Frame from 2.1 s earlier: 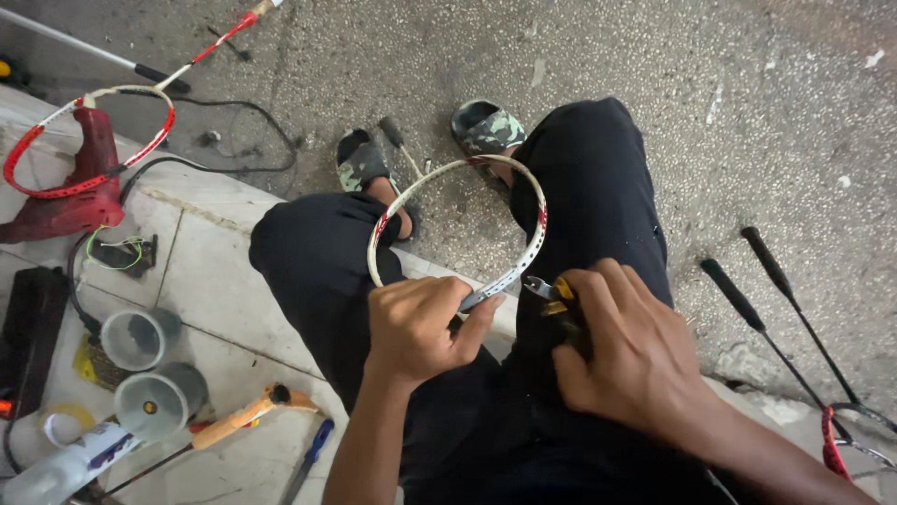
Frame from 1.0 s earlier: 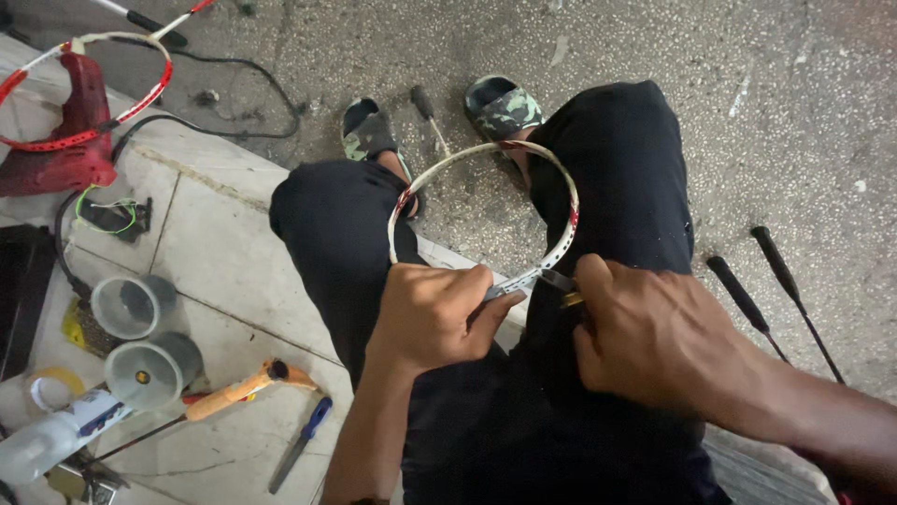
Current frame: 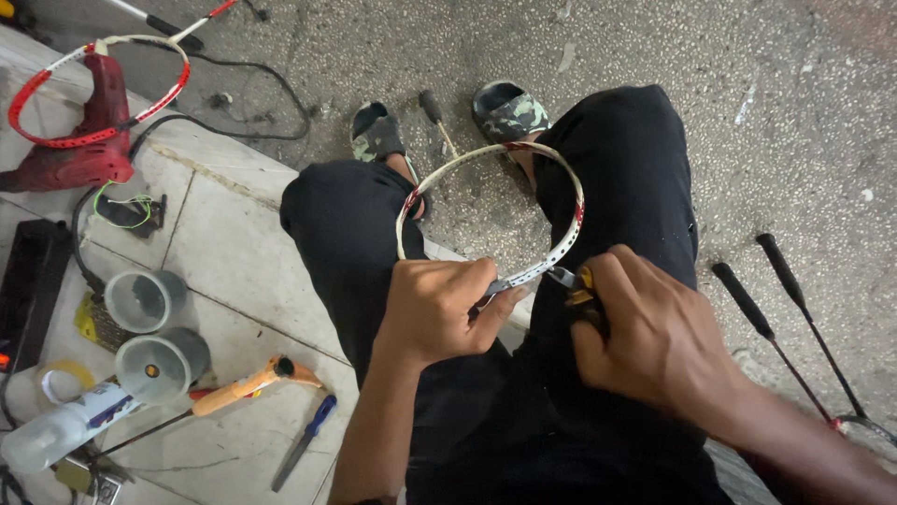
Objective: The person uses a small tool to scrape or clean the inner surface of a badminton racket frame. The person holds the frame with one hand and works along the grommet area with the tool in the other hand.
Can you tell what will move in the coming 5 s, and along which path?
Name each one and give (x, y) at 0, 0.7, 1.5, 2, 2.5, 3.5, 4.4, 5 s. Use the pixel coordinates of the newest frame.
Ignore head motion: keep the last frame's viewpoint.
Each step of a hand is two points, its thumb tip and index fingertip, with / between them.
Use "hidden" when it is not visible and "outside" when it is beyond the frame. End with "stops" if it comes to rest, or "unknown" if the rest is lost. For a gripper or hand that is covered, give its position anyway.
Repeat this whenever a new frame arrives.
white unstrung badminton racket with red accents: (458, 160) (447, 160) (442, 170) (433, 171) (425, 171) (402, 176) (409, 177) (415, 172)
yellow and black utility knife: (580, 290) (574, 290) (616, 279) (607, 295) (603, 292) (605, 231) (578, 227) (599, 238)
left hand: (522, 287)/(470, 303) (503, 277)/(467, 298) (529, 287)/(466, 308) (528, 290)/(467, 302) (524, 290)/(462, 303) (557, 314)/(458, 278) (559, 317)/(470, 277) (561, 312)/(459, 282)
right hand: (593, 314)/(599, 296) (579, 317)/(608, 300) (612, 307)/(591, 287) (597, 319)/(581, 272) (604, 316)/(585, 267) (624, 255)/(547, 226) (631, 230)/(563, 215) (623, 259)/(569, 224)

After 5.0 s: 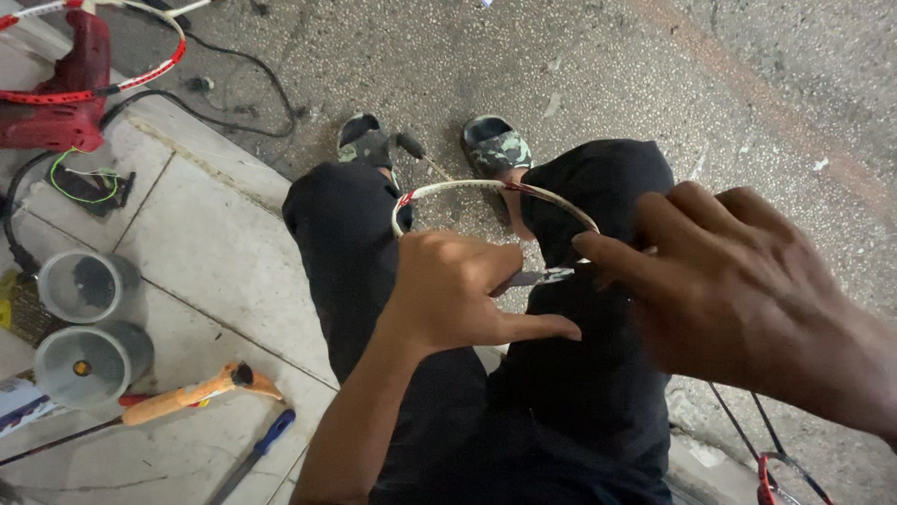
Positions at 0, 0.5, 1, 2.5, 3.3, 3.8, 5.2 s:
white unstrung badminton racket with red accents: (454, 184) (452, 182) (459, 176) (494, 138) (480, 155) (477, 165) (481, 170)
yellow and black utility knife: (617, 267) (608, 261) (650, 227) (625, 263) (628, 259) hidden hidden
left hand: (580, 332)/(484, 295) (586, 325)/(493, 294) (581, 323)/(477, 296) (548, 255)/(489, 281) (576, 288)/(482, 285) (531, 241)/(495, 286) (534, 247)/(500, 285)
right hand: (635, 288)/(593, 251) (625, 253)/(601, 252) (664, 247)/(618, 193) (604, 269)/(600, 231) (632, 281)/(584, 247) (653, 290)/(609, 268) (641, 322)/(592, 265)

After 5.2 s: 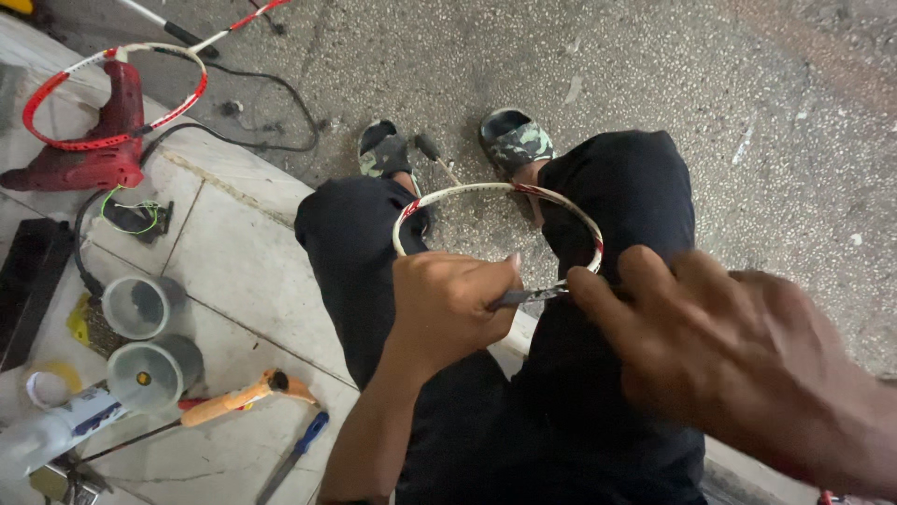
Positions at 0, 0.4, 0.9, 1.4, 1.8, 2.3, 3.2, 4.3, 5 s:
yellow and black utility knife: hidden hidden (601, 271) (600, 269) (600, 267) (617, 278) (618, 272) (604, 283) (616, 265)
left hand: (520, 263)/(488, 302) (496, 281)/(477, 310) (505, 266)/(485, 306) (497, 273)/(482, 308) (491, 273)/(490, 305) (484, 275)/(487, 301) (496, 283)/(495, 302) stops
right hand: (641, 336)/(585, 277) (633, 273)/(581, 265) (623, 289)/(554, 258) (624, 270)/(558, 264) (636, 288)/(560, 260) (643, 263)/(570, 217) (651, 291)/(581, 256) (634, 278)/(588, 262) (612, 282)/(614, 214)

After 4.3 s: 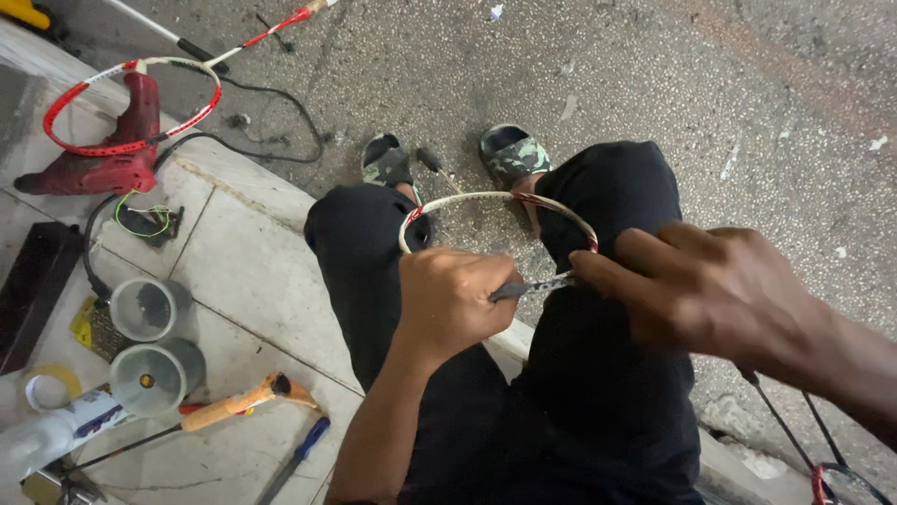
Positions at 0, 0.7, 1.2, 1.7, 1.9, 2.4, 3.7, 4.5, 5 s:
white unstrung badminton racket with red accents: (464, 196) (465, 189) (485, 171) (510, 168) (514, 169) (521, 168) (477, 154) (468, 34) (475, 30)
yellow and black utility knife: (603, 278) (613, 263) (635, 298) (644, 285) (643, 290) (644, 288) (614, 249) (600, 121) (598, 125)
left hand: (492, 278)/(485, 301) (496, 273)/(490, 293) (570, 274)/(604, 259) (603, 283)/(620, 281) (610, 281)/(614, 292) (618, 278)/(619, 291) (586, 243)/(610, 237) (566, 114)/(576, 130) (576, 120)/(573, 144)
right hand: (631, 274)/(587, 258) (609, 280)/(610, 214) (629, 340)/(634, 266) (652, 326)/(640, 252) (649, 338)/(645, 252) (649, 333)/(648, 250) (624, 289)/(600, 209) (606, 169)/(601, 83) (609, 166)/(596, 84)

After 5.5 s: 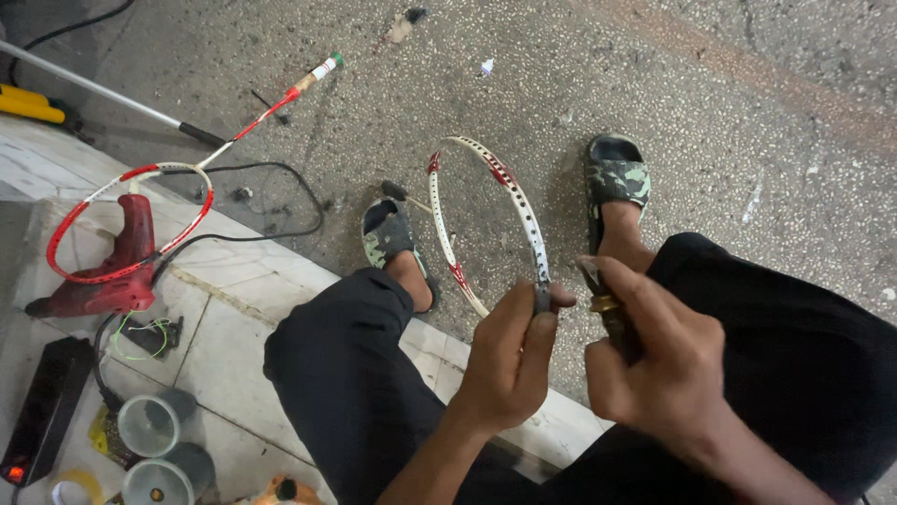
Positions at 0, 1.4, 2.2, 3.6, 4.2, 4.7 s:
white unstrung badminton racket with red accents: (436, 213) (465, 231) (434, 230) (464, 245) (451, 240) (458, 244)
yellow and black utility knife: (605, 303) (632, 336) (578, 321) (634, 359) (641, 336) (623, 345)
left hand: (549, 324)/(569, 296) (595, 341)/(598, 339) (551, 330)/(566, 331) (615, 362)/(615, 352) (593, 341)/(599, 342) (601, 349)/(606, 327)
right hand: (622, 342)/(595, 262) (648, 370)/(602, 322) (576, 358)/(551, 290) (655, 396)/(618, 327) (653, 381)/(620, 299) (645, 385)/(598, 309)

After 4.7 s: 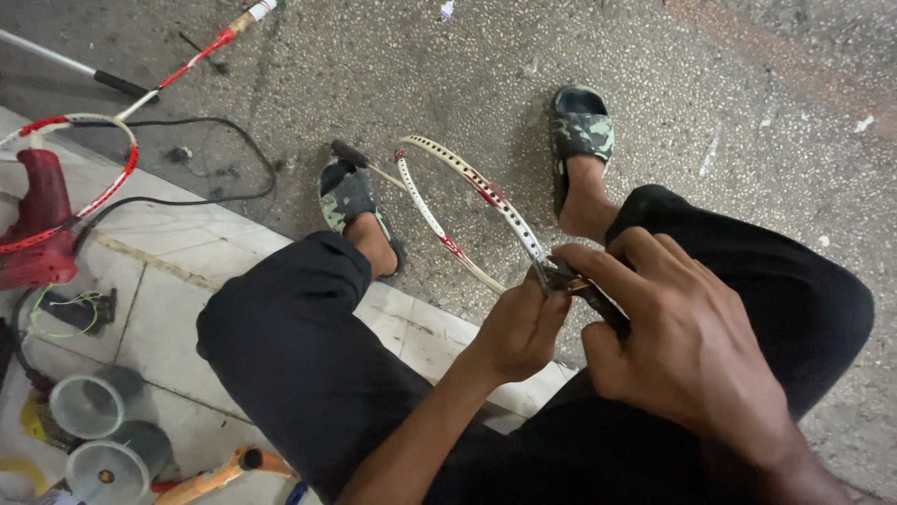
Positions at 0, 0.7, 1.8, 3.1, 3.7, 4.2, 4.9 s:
white unstrung badminton racket with red accents: (415, 194) (392, 196) (368, 176) (383, 170) (371, 190) (366, 195) (363, 192)
yellow and black utility knife: (584, 288) (572, 259) (530, 260) (535, 247) (529, 261) (534, 252) (527, 257)
left hand: (563, 296)/(569, 275) (522, 308)/(524, 276) (492, 252)/(505, 210) (494, 243)/(502, 200) (510, 254)/(501, 226) (505, 252)/(498, 232) (502, 254)/(493, 230)
right hand: (605, 326)/(559, 252) (570, 279)/(541, 248) (530, 310)/(530, 224) (538, 276)/(542, 197) (546, 258)/(521, 199) (533, 254)/(509, 221) (536, 255)/(522, 223)

